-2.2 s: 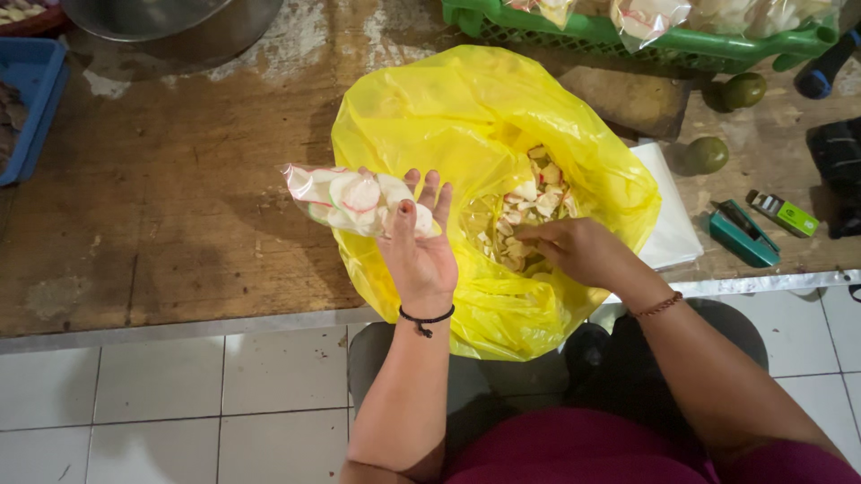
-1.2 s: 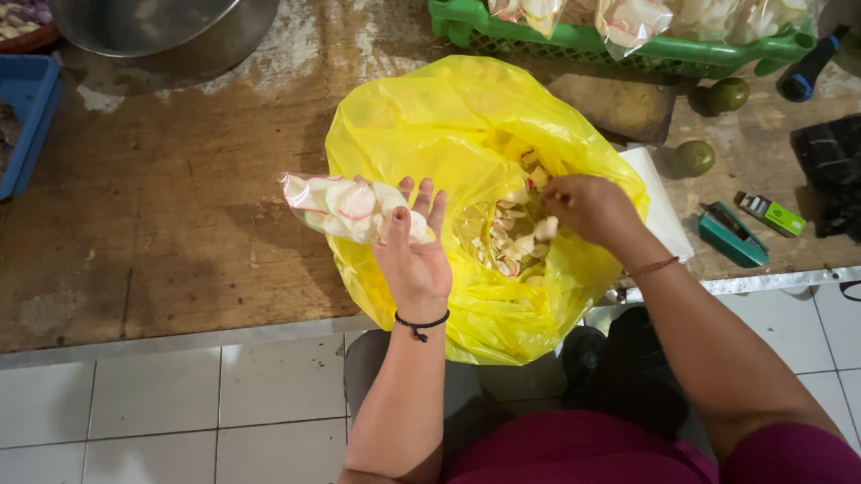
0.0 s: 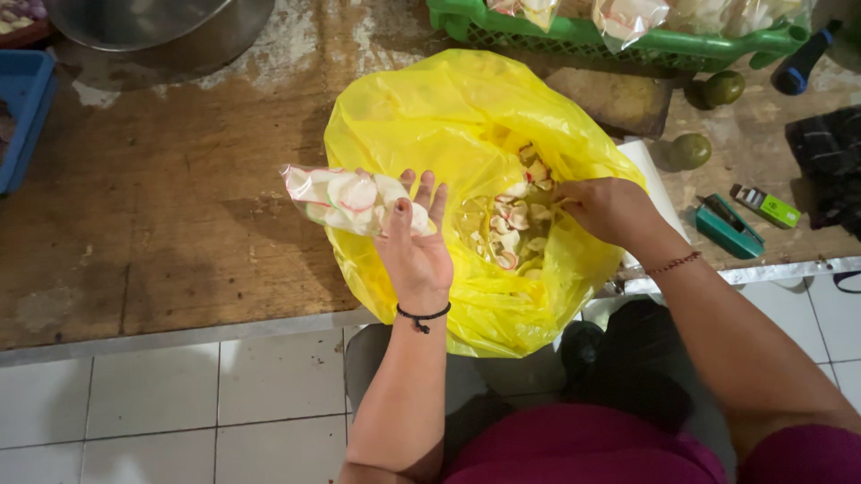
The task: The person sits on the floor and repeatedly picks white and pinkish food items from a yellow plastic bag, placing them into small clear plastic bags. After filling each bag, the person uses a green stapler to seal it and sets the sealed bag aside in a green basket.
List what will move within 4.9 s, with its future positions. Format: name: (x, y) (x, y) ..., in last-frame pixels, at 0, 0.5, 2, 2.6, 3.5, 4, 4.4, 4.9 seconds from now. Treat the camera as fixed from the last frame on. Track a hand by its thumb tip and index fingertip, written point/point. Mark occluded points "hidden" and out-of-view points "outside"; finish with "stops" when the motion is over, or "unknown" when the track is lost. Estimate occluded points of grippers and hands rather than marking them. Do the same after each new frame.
small clear plastic bag of crackers: (358, 200) (359, 200) (361, 199) (347, 186) (367, 186) (378, 187) (392, 186) (404, 185)
white and pink cracker: hidden hidden hidden hidden hidden (508, 222) (482, 229) (494, 218)
left hand: (402, 204)/(365, 174) (404, 203)/(370, 173) (405, 204)/(371, 169) (395, 191)/(370, 167) (415, 200)/(382, 165) (433, 202)/(388, 157) (445, 201)/(408, 156) (454, 203)/(423, 160)
right hand: (567, 210)/(559, 200) (564, 202)/(569, 189) (543, 219)/(537, 205) (472, 164)/(472, 153) (500, 168)/(502, 155) (518, 234)/(522, 213) (494, 238)/(508, 225) (505, 228)/(524, 218)

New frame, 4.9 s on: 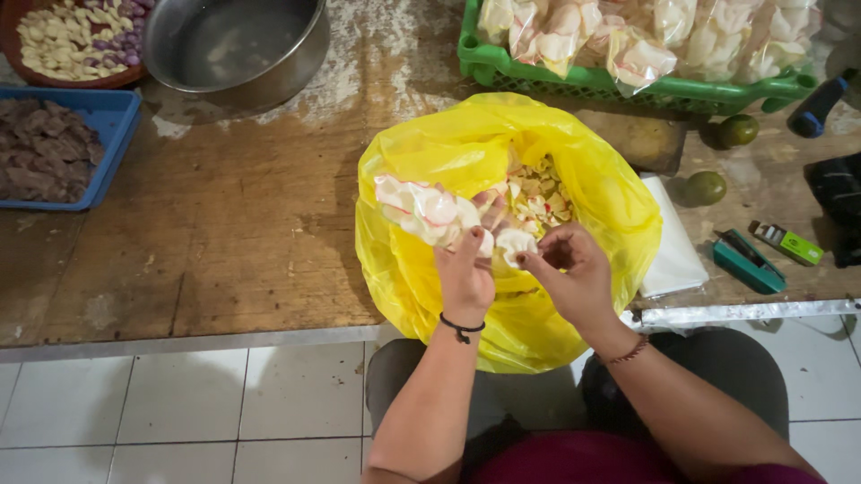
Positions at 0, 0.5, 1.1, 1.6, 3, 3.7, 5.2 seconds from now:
small clear plastic bag of crackers: (430, 212) (444, 219) (456, 225) (440, 230) (553, 371) (527, 367) (537, 358)
white and pink cracker: (515, 246) (500, 225) (500, 232) hidden hidden hidden hidden
left hand: (477, 230)/(449, 190) (489, 240)/(456, 196) (492, 246)/(468, 201) (473, 237)/(440, 206) (584, 328)/(574, 318) (528, 313)/(533, 309) (555, 360)/(546, 331)
right hand: (525, 256)/(544, 247) (523, 247)/(516, 239) (526, 259)/(530, 244) (520, 269)/(527, 242) (604, 346)/(609, 340) (588, 334)/(587, 331) (609, 296)/(609, 291)

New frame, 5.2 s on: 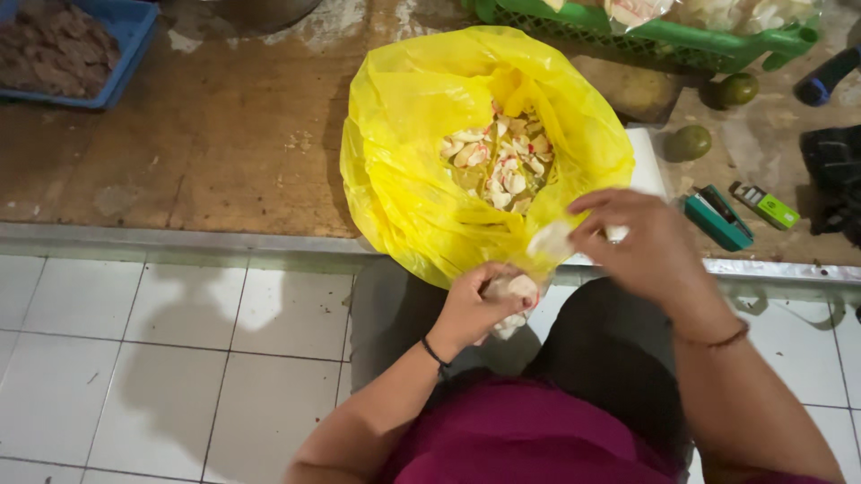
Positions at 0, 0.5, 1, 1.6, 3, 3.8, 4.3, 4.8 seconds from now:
small clear plastic bag of crackers: (509, 301) (448, 291) (438, 280) (475, 257) (479, 256) (491, 269) (487, 267) (497, 267)
left hand: (525, 303)/(521, 277) (458, 298)/(452, 266) (446, 285)/(439, 257) (491, 267)/(478, 239) (489, 256)/(486, 223) (507, 263)/(505, 230) (506, 256)/(497, 228) (515, 265)/(505, 227)
right hand: (578, 241)/(580, 236) (504, 211)/(514, 200) (526, 198)/(533, 189) (557, 228)/(550, 223) (535, 248)/(512, 190) (534, 248)/(531, 237) (549, 239)/(540, 214) (543, 240)/(537, 234)

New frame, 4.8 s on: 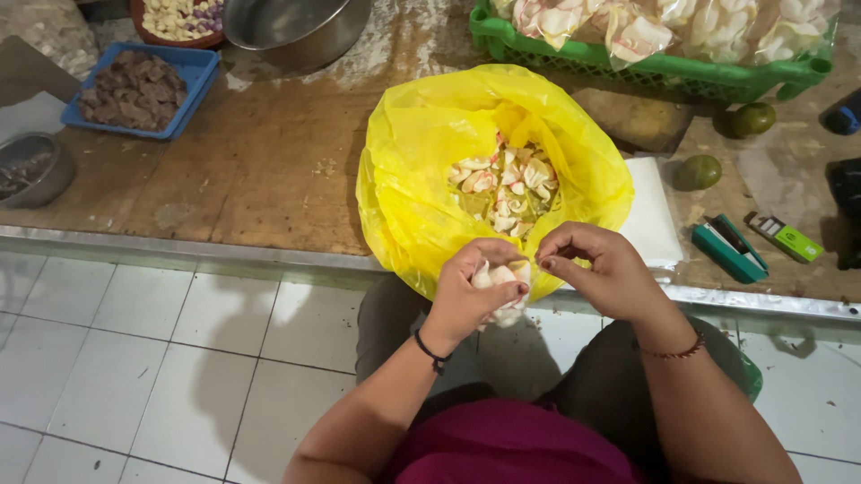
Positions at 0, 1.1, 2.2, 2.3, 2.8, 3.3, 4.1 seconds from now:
small clear plastic bag of crackers: (503, 289) (511, 279) (519, 291) stops
left hand: (520, 288)/(512, 251) (474, 243)/(477, 242) (514, 256)/(486, 213) (510, 254)/(480, 211) (507, 266)/(485, 222) (491, 259)/(495, 253) (513, 260)/(517, 250)
right hand: (550, 265)/(545, 258) (553, 240)/(552, 237) (544, 248)/(543, 245) (540, 255)/(541, 244) (543, 263)/(546, 257) stops

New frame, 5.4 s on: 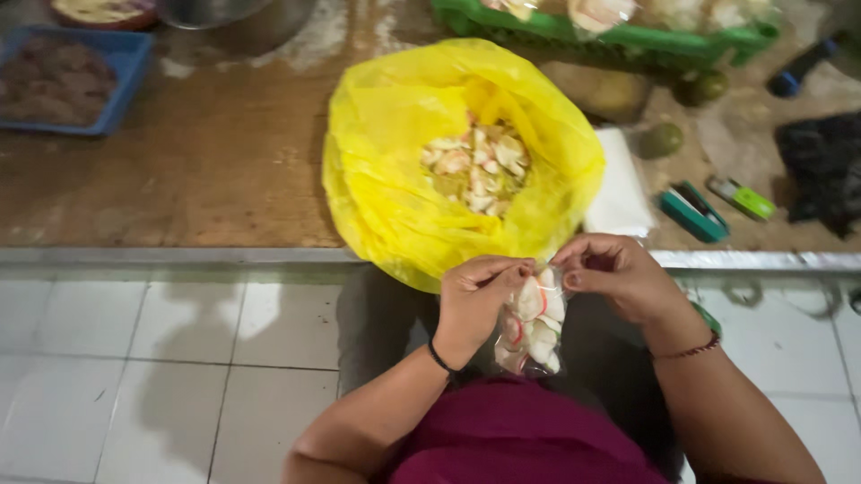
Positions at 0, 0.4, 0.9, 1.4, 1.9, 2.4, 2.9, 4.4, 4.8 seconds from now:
small clear plastic bag of crackers: (531, 320) (561, 355) (565, 376) (566, 382) (559, 381) (566, 386) (560, 383) (563, 383) (571, 389)
left hand: (520, 273)/(526, 268) (549, 298)/(557, 290) (547, 316)/(561, 311) (546, 333)/(553, 331) (550, 334)/(543, 333) (559, 350)/(551, 348) (546, 337)/(537, 337) (552, 343)/(543, 344) (565, 356)/(559, 351)
right hand: (571, 281)/(561, 265) (609, 302)/(605, 292) (615, 337)/(619, 334) (614, 354)/(616, 352) (619, 359)/(618, 360) (619, 359)/(601, 339) (629, 361)/(623, 349) (620, 362)/(629, 362) (623, 358)/(611, 343)

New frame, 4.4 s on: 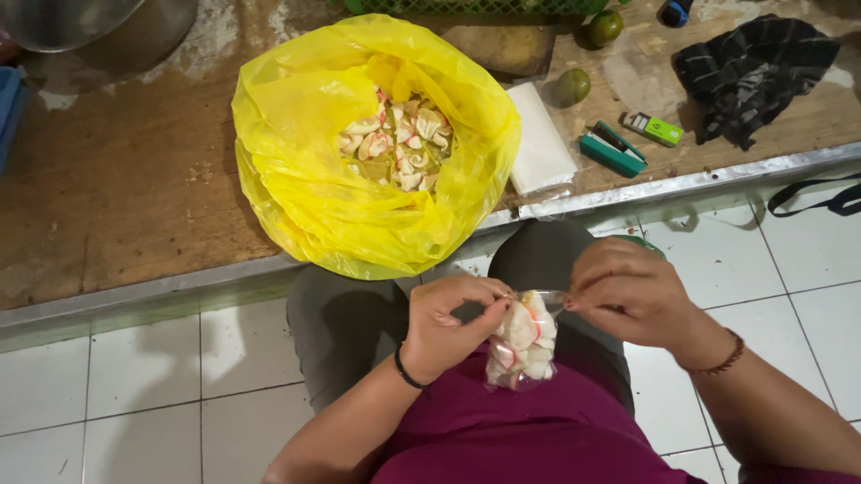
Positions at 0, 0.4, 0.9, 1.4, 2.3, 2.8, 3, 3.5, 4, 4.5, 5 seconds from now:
small clear plastic bag of crackers: (522, 339) (529, 343) (524, 343) (524, 348) (453, 298) (432, 253) (444, 260) (450, 270) (454, 270) (460, 261) (452, 272)
green stapler: (612, 151) (612, 151) (612, 151) (612, 151) (605, 149) (604, 163) (529, 237) (502, 249) (498, 252) (492, 240) (537, 176)
left hand: (506, 303)/(497, 305) (518, 313)/(511, 309) (506, 309)/(502, 302) (537, 314)/(536, 293) (449, 260)/(448, 254) (458, 241)/(453, 231) (472, 245)/(466, 239) (479, 259)/(471, 247) (478, 258)/(471, 250) (479, 255)/(474, 245) (468, 235)/(464, 230)
right hand: (570, 307)/(578, 304) (571, 302)/(559, 290) (565, 311)/(563, 302) (559, 313)/(558, 303) (598, 157)/(618, 124) (599, 187)/(600, 139) (538, 271)/(530, 210) (528, 270)/(518, 233) (526, 276)/(523, 244) (524, 247)/(522, 239) (522, 213)/(522, 191)

